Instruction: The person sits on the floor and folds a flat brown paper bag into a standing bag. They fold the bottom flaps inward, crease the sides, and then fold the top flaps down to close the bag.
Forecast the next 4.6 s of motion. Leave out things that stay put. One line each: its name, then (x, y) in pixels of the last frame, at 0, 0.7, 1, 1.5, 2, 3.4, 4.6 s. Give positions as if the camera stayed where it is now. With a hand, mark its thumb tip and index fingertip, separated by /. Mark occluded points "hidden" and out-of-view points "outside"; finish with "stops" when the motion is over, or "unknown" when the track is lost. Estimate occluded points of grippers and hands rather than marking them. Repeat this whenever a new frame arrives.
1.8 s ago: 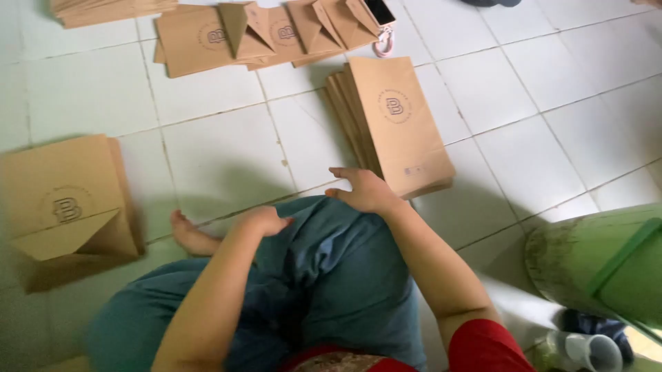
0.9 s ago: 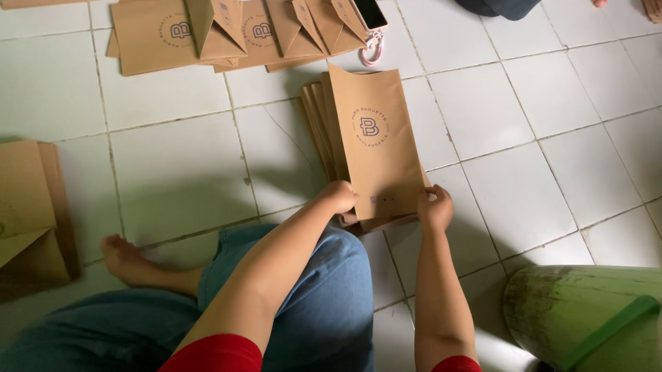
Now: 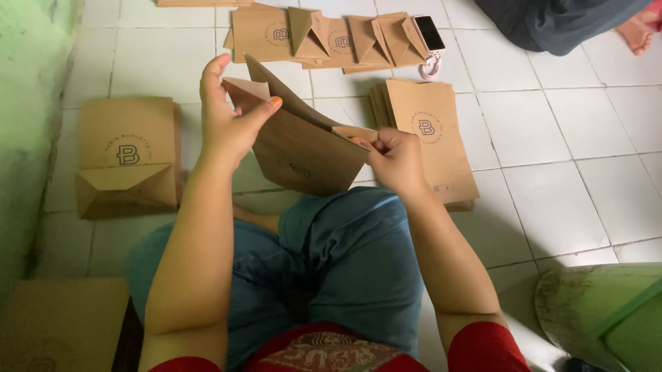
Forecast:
brown paper bag with logo: (302, 139) (318, 109) (332, 110) (318, 123) (308, 129) (295, 118) (286, 119)
left hand: (275, 100)/(230, 58) (325, 148)/(314, 145) (327, 163)/(317, 167) (305, 186)/(295, 177) (277, 178)/(266, 176) (288, 165)/(284, 154) (280, 166)/(275, 164)
right hand: (357, 139)/(392, 157) (351, 124)/(349, 87) (336, 173)/(327, 140) (338, 209)/(316, 181) (332, 188)/(310, 160) (315, 164)/(322, 149) (297, 168)/(306, 162)

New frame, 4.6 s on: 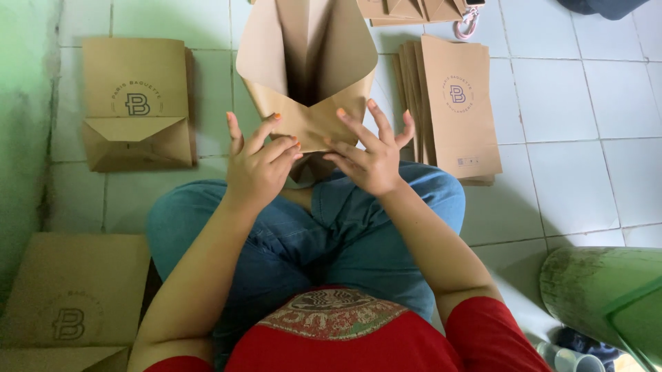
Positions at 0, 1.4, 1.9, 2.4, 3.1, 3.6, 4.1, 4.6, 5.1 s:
brown paper bag with logo: (308, 88) (306, 87) (293, 92) (297, 82) (304, 96) (306, 102) (304, 101) (309, 68) (307, 62)
left hand: (305, 147)/(299, 143) (306, 151)/(301, 149) (302, 152)/(295, 150) (334, 137)/(326, 148) (338, 71)/(332, 74) (334, 56)/(333, 76) (329, 39)/(342, 61) (281, 105)/(298, 72) (301, 105)/(306, 94)
right hand: (323, 150)/(333, 143) (308, 145)/(312, 140) (341, 148)/(348, 139) (365, 107)/(370, 88) (356, 87)/(358, 86) (357, 78)/(354, 79) (368, 99)/(366, 105) (373, 66)/(373, 64) (319, 115)/(324, 99)

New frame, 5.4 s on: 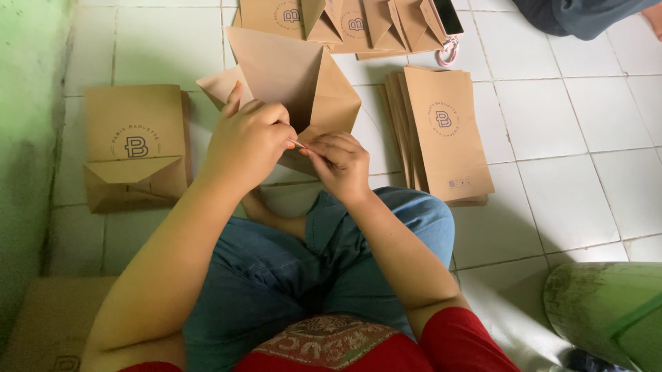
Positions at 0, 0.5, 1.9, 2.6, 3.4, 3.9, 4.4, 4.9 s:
brown paper bag with logo: (291, 100) (295, 99) (309, 108) (314, 106) (314, 106) (313, 105) (316, 106) (319, 107)
left hand: (291, 140)/(287, 137) (304, 133)/(298, 141) (301, 162)/(281, 137) (304, 170)/(297, 162) (300, 167)/(296, 161) (298, 167)/(294, 164) (290, 164)/(280, 154) (283, 163)/(280, 151)
right hand: (304, 150)/(304, 146) (334, 156)/(331, 160) (352, 153)/(348, 149) (348, 164)/(353, 150) (353, 162)/(355, 150) (347, 163)/(353, 155) (353, 160)/(349, 163) (350, 160)/(345, 160)

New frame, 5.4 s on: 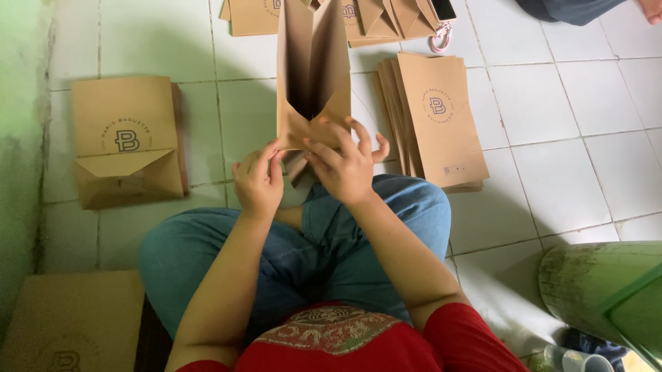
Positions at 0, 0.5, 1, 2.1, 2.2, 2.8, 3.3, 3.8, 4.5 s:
brown paper bag with logo: (313, 91) (312, 90) (306, 93) (311, 93) (310, 92) (318, 82) (304, 102) (292, 105) (290, 123)
left hand: (279, 152)/(278, 142) (279, 156)/(273, 145) (271, 155)/(270, 145) (287, 148)/(282, 158) (279, 146)/(287, 150) (307, 146)/(296, 149) (242, 133)/(237, 133) (286, 130)/(238, 79) (292, 179)/(287, 164)
right hand: (310, 145)/(314, 144) (289, 147)/(290, 150) (296, 146)/(300, 142) (331, 148)/(339, 144) (329, 148)/(339, 143) (319, 170)/(319, 154) (377, 102)/(346, 103) (325, 133)/(341, 121) (327, 172)/(327, 168)

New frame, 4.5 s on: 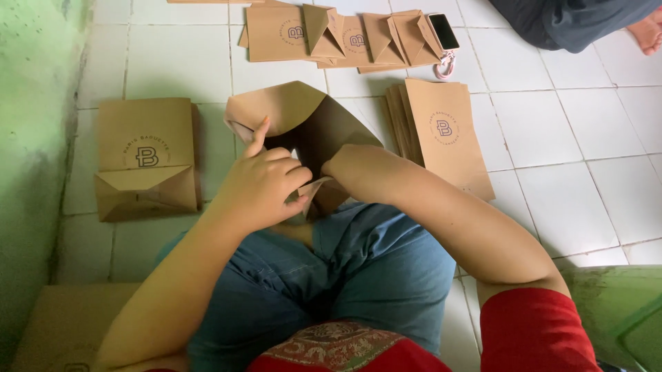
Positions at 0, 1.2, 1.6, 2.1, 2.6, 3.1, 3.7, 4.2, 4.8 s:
brown paper bag with logo: (305, 143) (309, 146) (310, 147) (307, 143) (302, 137) (294, 136) (293, 134) (298, 136) (310, 137)
left hand: (306, 195)/(302, 181) (281, 175)/(278, 149) (273, 175)/(274, 151) (268, 168)/(276, 139) (276, 165)/(294, 153) (312, 180)/(311, 175) (306, 179)/(307, 178) (302, 178)/(302, 189) (292, 182)/(287, 184)
right hand: (339, 189)/(339, 186) (350, 180)/(335, 155) (355, 172)/(339, 150) (346, 172)/(332, 149) (333, 188)/(336, 172) (333, 184)/(333, 171) (324, 182)/(335, 175) (324, 187)/(328, 181) (319, 177)/(333, 175)

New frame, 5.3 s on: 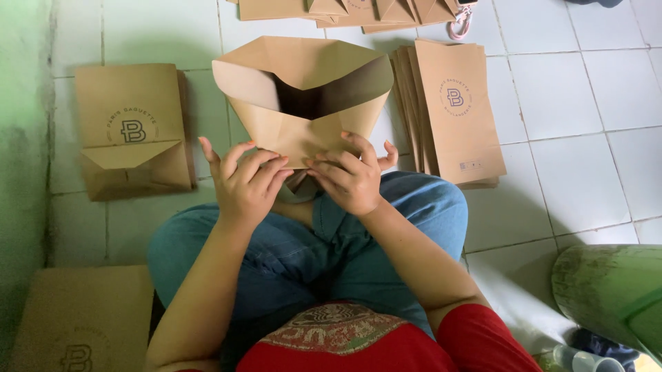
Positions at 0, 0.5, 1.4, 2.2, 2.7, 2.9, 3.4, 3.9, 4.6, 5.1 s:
brown paper bag with logo: (304, 110) (306, 112) (311, 117) (307, 108) (310, 106) (308, 107) (311, 108) (315, 108) (309, 108) (288, 106)
left hand: (293, 163)/(284, 156) (288, 170)/(271, 147) (288, 140)/(287, 128) (300, 166)/(295, 157) (298, 161)/(293, 160) (297, 161)/(291, 162) (297, 160)/(289, 167) (299, 165)/(296, 168) (301, 167)/(296, 169) (343, 161)/(340, 171)
right hand: (314, 158)/(319, 161) (314, 158)/(322, 166) (334, 155)/(334, 160) (326, 153)/(338, 135) (312, 157)/(324, 148) (310, 160)/(323, 150) (313, 163)/(318, 163) (308, 175)/(310, 169) (351, 149)/(354, 145) (338, 88)/(340, 80)

